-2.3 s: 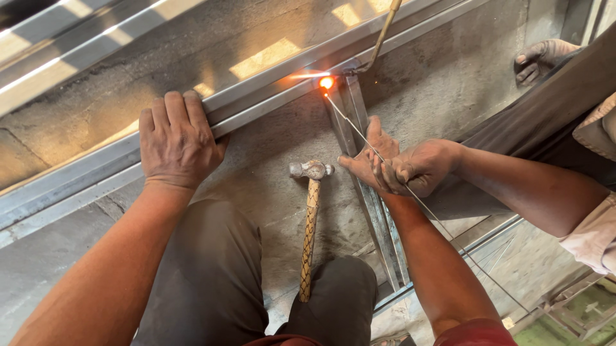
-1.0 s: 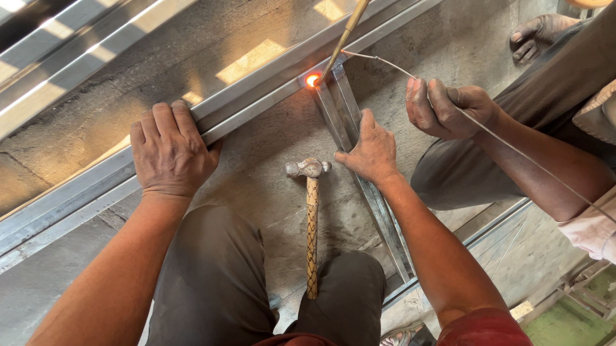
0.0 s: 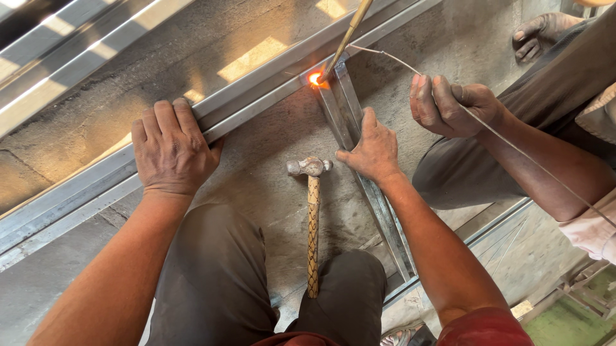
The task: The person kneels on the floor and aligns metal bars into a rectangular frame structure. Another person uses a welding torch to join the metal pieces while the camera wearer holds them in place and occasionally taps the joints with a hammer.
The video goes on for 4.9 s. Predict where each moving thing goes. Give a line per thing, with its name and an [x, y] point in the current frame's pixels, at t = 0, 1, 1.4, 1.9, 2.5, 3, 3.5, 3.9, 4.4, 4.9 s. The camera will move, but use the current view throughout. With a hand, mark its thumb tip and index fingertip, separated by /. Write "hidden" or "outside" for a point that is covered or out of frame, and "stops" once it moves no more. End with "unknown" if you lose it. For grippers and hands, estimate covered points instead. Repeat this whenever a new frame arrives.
right hand: [339, 153]/[362, 118] [335, 154]/[362, 114] [336, 152]/[359, 128] [334, 150]/[343, 138] [342, 158]/[336, 150] [332, 149]/[339, 127] [335, 148]/[338, 132] [343, 148]/[345, 132] [344, 143]/[352, 120] [337, 153]/[348, 127]

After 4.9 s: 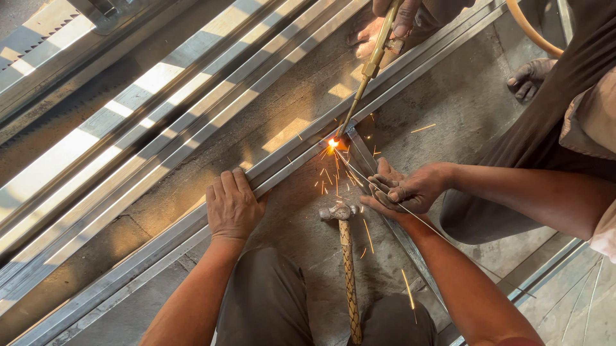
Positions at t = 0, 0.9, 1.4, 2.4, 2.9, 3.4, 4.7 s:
ball-peen hammer with patterned wooden handle: [347, 261] [347, 261] [347, 261] [348, 260] [377, 198] [376, 175] [335, 259]
left hand: [270, 190]/[239, 176] [252, 202]/[242, 182] [250, 195]/[247, 188] [268, 193]/[241, 160] [268, 192]/[239, 167] stops
right hand: [364, 199]/[371, 175] [366, 197]/[381, 177] [364, 194]/[384, 148] [336, 260]/[363, 246] [368, 217]/[385, 194] [366, 193]/[382, 165] [327, 257]/[346, 241]

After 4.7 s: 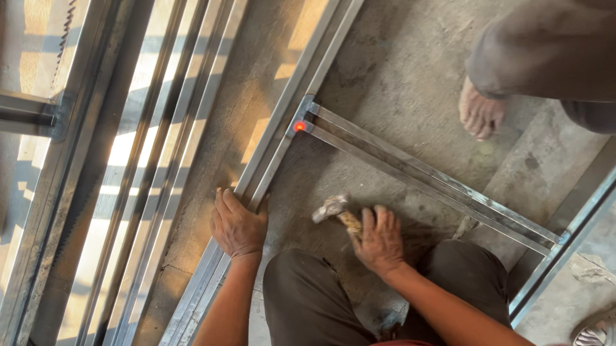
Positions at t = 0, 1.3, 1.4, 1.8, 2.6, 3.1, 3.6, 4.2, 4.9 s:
ball-peen hammer with patterned wooden handle: [360, 234] [400, 266] [416, 276] [465, 304] [496, 279] [431, 307] [427, 313] stops
right hand: [353, 233]/[367, 211] [396, 266]/[397, 261] [409, 283]/[415, 280] [471, 308]/[476, 301] [515, 286]/[522, 278] [452, 307]/[447, 310] [491, 299]/[517, 304] [480, 303]/[510, 299] [473, 298]/[500, 294]

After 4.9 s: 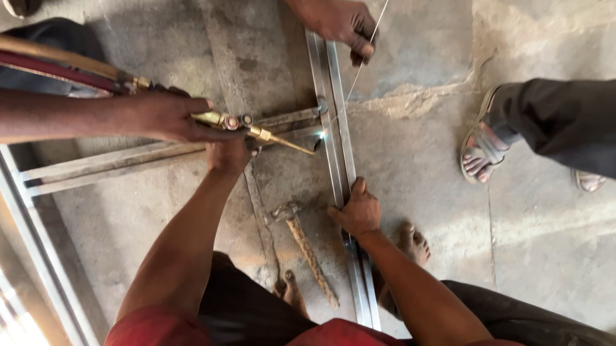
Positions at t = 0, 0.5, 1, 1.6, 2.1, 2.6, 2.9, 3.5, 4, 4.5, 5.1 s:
left hand: [253, 141]/[247, 126] [264, 152]/[246, 126] [271, 140]/[250, 123] [272, 139]/[252, 125] [268, 138]/[253, 121] [267, 137]/[253, 121] [260, 139]/[254, 121] [258, 137]/[253, 123] [258, 138]/[252, 122] [255, 139]/[254, 122] [253, 144]/[251, 122]

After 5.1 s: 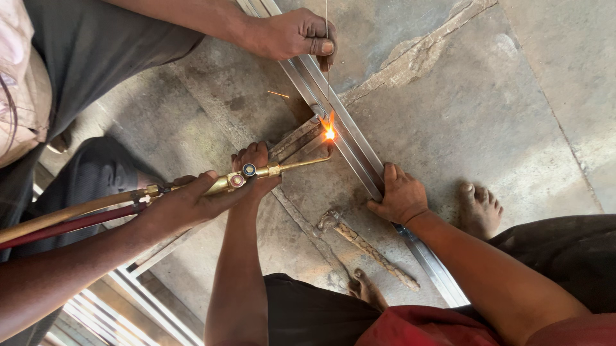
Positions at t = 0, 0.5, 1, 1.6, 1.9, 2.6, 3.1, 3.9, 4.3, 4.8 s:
left hand: [274, 174]/[264, 155] [275, 173]/[264, 154] [276, 175]/[264, 156] [275, 164]/[265, 149] [275, 163]/[267, 153] [259, 174]/[235, 161] [291, 130]/[289, 125] [276, 165]/[267, 150] stops
right hand: [369, 204]/[388, 168] [369, 205]/[389, 166] [368, 204]/[389, 167] [370, 202]/[389, 169] [370, 201]/[389, 164] [379, 190]/[398, 157] [377, 194]/[403, 150] [372, 198]/[390, 163] stops

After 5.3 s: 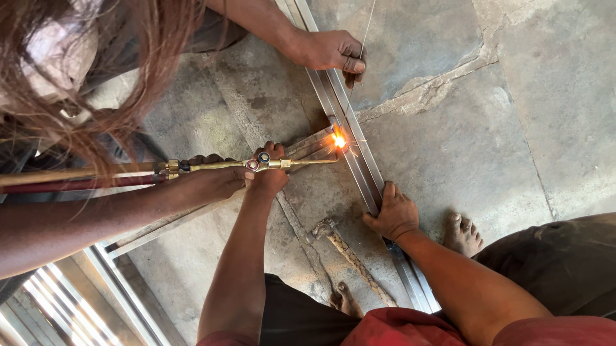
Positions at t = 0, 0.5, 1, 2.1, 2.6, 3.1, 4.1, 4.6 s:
left hand: [278, 170]/[277, 155] [278, 170]/[278, 155] [280, 169]/[280, 156] [284, 160]/[279, 151] [283, 161]/[283, 152] [278, 159]/[276, 140] [287, 184]/[267, 157] [283, 181]/[268, 163]

